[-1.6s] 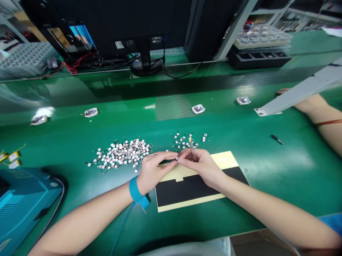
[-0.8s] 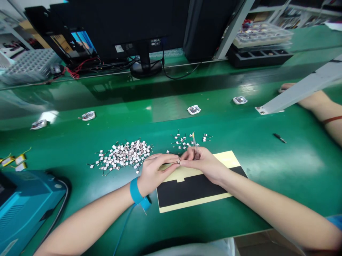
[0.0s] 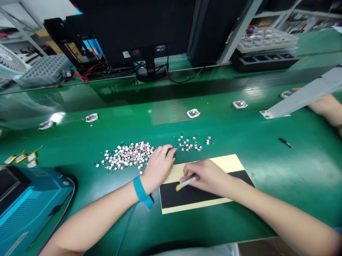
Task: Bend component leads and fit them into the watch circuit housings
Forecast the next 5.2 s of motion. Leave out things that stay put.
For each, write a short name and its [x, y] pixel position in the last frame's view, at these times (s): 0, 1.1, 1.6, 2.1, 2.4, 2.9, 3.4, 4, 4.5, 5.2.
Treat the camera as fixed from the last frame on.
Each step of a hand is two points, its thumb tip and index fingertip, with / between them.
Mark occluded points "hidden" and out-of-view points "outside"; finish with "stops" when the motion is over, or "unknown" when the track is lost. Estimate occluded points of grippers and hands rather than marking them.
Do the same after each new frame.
metal tweezers with yellow end: [188, 182] [175, 191] [181, 182] [193, 149] [193, 149] [192, 150] [193, 151] [196, 147] [201, 167] [183, 192]
small white component with leads: hidden [185, 166] [178, 156] [179, 161] [179, 160] [179, 160] [180, 162] [183, 164] hidden hidden
left hand: [172, 158]/[175, 150] [182, 162]/[190, 167] [179, 158]/[184, 153] [179, 163]/[182, 157] [177, 162]/[182, 157] [178, 162]/[182, 158] [179, 164]/[184, 161] [183, 167]/[188, 162] [155, 148]/[152, 146] [169, 145]/[166, 147]
right hand: [186, 178]/[187, 177] [189, 182]/[178, 179] [184, 182]/[183, 181] [180, 162]/[184, 164] [181, 162]/[185, 164] [179, 163]/[183, 164] [179, 165]/[189, 166] [183, 165]/[188, 161] [192, 162]/[191, 170] [184, 185]/[176, 181]

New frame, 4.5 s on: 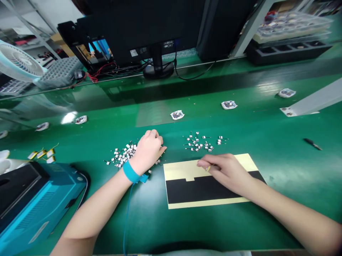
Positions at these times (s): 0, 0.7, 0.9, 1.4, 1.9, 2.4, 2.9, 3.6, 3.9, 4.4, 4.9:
metal tweezers with yellow end: [213, 168] [193, 193] [190, 190] [185, 192] [186, 192] [189, 186] [187, 190] [203, 165] [207, 152] [204, 153] [203, 153]
small white component with leads: hidden [175, 146] [187, 161] [188, 160] [186, 158] [188, 159] [187, 157] [186, 157] [189, 159] stops
left hand: [163, 147]/[160, 145] [178, 144]/[176, 146] [190, 156]/[187, 153] [190, 160]/[194, 158] [188, 161]/[193, 156] [191, 160]/[192, 158] [189, 159]/[193, 156] [187, 159]/[192, 156] [188, 162]/[193, 156] stops
right hand: [203, 162]/[202, 171] [194, 186]/[185, 182] [192, 187]/[184, 178] [189, 182]/[187, 182] [196, 182]/[194, 188] [194, 185]/[192, 183] [198, 184]/[196, 188] [193, 168]/[195, 169] [192, 161]/[194, 163] [190, 161]/[191, 164] [189, 163]/[192, 165]

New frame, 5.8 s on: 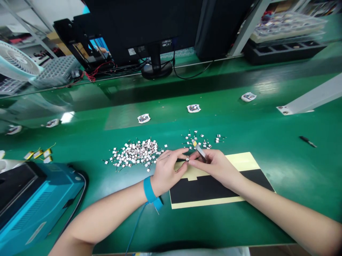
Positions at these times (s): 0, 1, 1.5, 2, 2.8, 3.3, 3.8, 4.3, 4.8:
metal tweezers with yellow end: [201, 152] [193, 188] [182, 196] [185, 189] [202, 150] [202, 150] [208, 146] [201, 149] [213, 143]
yellow sheet with black adhesive pads: [217, 181] [215, 181] [213, 185] [213, 185] [209, 188] stops
small white component with leads: hidden hidden [191, 164] [188, 160] [187, 157] [187, 158] [187, 158] [187, 160] hidden
left hand: [186, 162]/[188, 150] [166, 148]/[172, 147] [189, 164]/[196, 168] [188, 162]/[193, 158] [185, 160]/[188, 149] [187, 161]/[189, 149] [187, 160]/[187, 147] [187, 161]/[190, 154] [150, 123]/[150, 116]
right hand: [189, 161]/[190, 163] [197, 191]/[188, 180] [190, 183]/[182, 180] [193, 186]/[185, 184] [188, 159]/[190, 162] [188, 159]/[191, 163] [190, 158]/[201, 160] [188, 160]/[189, 157] [205, 145]/[210, 148]

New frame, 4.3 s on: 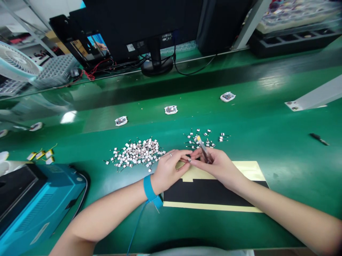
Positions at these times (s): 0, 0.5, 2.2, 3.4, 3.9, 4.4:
metal tweezers with yellow end: [204, 149] [217, 142] hidden hidden hidden hidden
white watch circuit housing: [121, 121] [121, 121] [151, 134] [176, 153] [174, 154] [177, 158]
left hand: [189, 162]/[193, 154] [150, 123]/[150, 115] unknown
right hand: [190, 160]/[191, 157] [209, 145]/[214, 147] unknown

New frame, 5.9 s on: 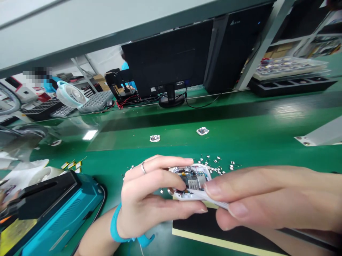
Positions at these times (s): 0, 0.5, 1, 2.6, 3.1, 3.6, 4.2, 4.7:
metal tweezers with yellow end: [256, 217] hidden hidden hidden hidden [246, 170] [233, 179] hidden
white watch circuit housing: [191, 182] [191, 181] [191, 182] [128, 137] stops
white watch circuit housing: [155, 139] [155, 139] [155, 139] [155, 139] [135, 138] [174, 157] [180, 172] [181, 170]
left hand: [206, 216]/[188, 194] [202, 212]/[188, 185] [203, 213]/[186, 186] [132, 139]/[126, 133] [144, 142]/[143, 133] [176, 168]/[173, 134] [181, 185]/[184, 156] [183, 184]/[177, 183]

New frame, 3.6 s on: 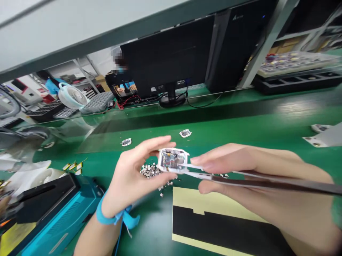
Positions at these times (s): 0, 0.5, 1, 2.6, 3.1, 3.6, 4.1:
metal tweezers with yellow end: [251, 181] [237, 193] hidden hidden hidden hidden [254, 243]
white watch circuit housing: [173, 161] [180, 176] [180, 175] [191, 189] stops
left hand: [175, 174]/[171, 138] [180, 193]/[182, 162] [181, 192]/[174, 192] [201, 231]/[185, 216] [212, 243]/[184, 204] [210, 238]/[185, 200] [206, 238]/[182, 199]
right hand: [205, 192]/[208, 182] [213, 201]/[210, 191] unknown

